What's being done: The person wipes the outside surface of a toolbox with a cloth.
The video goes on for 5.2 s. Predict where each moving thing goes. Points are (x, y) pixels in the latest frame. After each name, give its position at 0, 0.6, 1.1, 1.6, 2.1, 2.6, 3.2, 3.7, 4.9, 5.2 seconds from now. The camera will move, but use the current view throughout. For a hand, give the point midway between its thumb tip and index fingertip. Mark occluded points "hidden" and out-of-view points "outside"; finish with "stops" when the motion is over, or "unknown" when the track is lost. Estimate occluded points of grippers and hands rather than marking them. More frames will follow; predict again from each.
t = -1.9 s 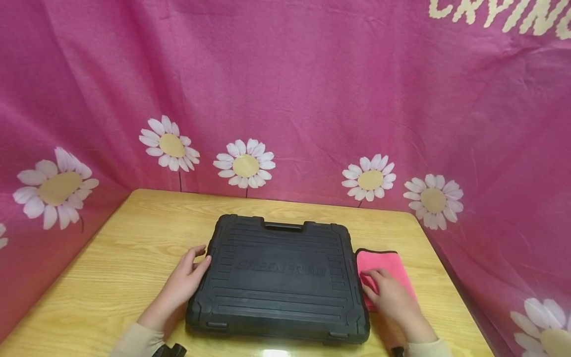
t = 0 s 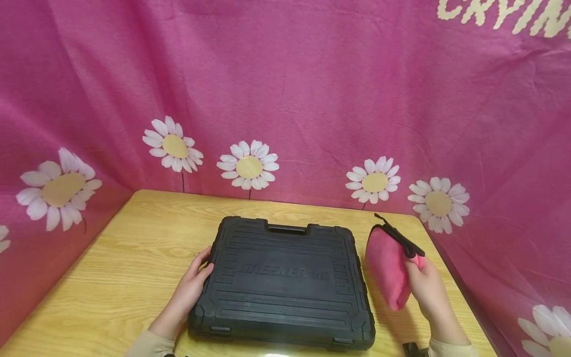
pink cloth with black trim: (392, 263) (343, 234) (291, 240) (276, 234) (262, 235) (259, 264) (260, 297) (262, 303) (280, 244) (284, 231)
right hand: (404, 260) (353, 229) (290, 229) (263, 227) (248, 242) (244, 273) (239, 311) (242, 319) unknown

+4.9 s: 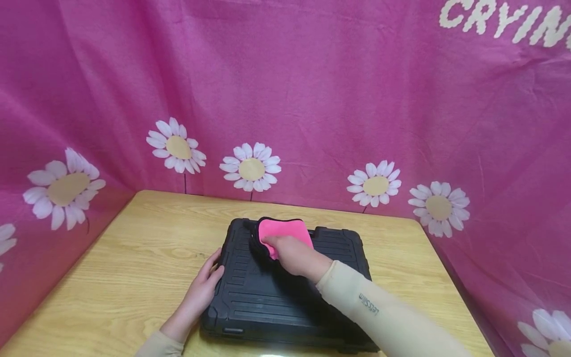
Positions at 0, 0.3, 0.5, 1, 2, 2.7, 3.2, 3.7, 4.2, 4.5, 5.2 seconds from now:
pink cloth with black trim: (283, 246) (287, 233) (287, 231) (289, 238) (288, 297) (291, 300) (302, 266) (310, 255) (317, 244) (319, 254) (318, 296)

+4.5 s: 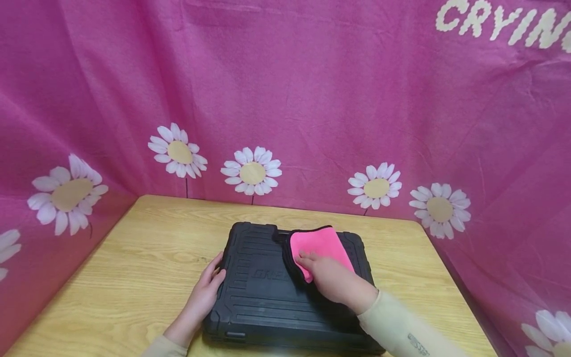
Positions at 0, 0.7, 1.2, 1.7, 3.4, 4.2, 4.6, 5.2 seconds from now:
pink cloth with black trim: (320, 256) (320, 298) (322, 315) (318, 306) (333, 236) (340, 234) (342, 239) (346, 257)
right hand: (306, 263) (302, 323) (295, 341) (302, 332) (321, 236) (327, 232) (330, 243) (332, 263)

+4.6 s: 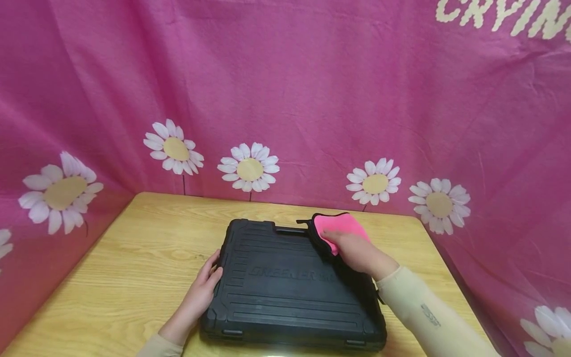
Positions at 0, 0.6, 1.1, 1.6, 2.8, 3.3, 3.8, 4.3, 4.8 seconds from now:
pink cloth with black trim: (340, 236) (344, 254) (349, 278) hidden (344, 316) (339, 295) (333, 277) (332, 260) (332, 250)
right hand: (328, 240) (329, 260) (334, 287) unknown

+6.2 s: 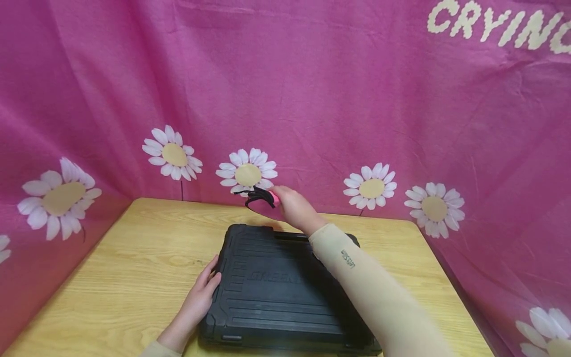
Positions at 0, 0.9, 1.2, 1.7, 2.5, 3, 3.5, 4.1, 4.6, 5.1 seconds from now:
pink cloth with black trim: (263, 199) (238, 222) (240, 223) (253, 222) (269, 223) (278, 225) (286, 226) (292, 228) (300, 227) (313, 227)
right hand: (276, 197) (243, 222) (246, 223) (258, 224) (273, 225) (281, 226) (289, 227) (295, 228) (305, 226) unknown

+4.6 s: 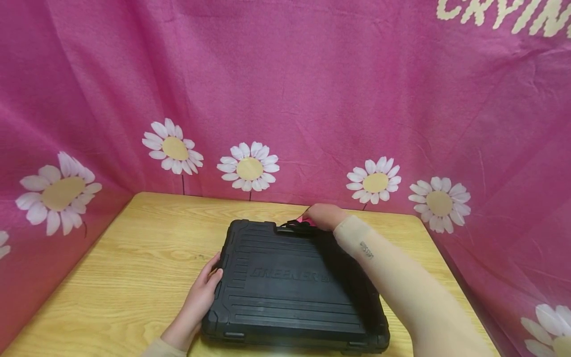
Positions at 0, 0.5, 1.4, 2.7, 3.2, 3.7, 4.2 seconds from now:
pink cloth with black trim: (302, 222) (316, 223) (341, 224) (365, 241) (372, 251) (374, 259) (374, 258)

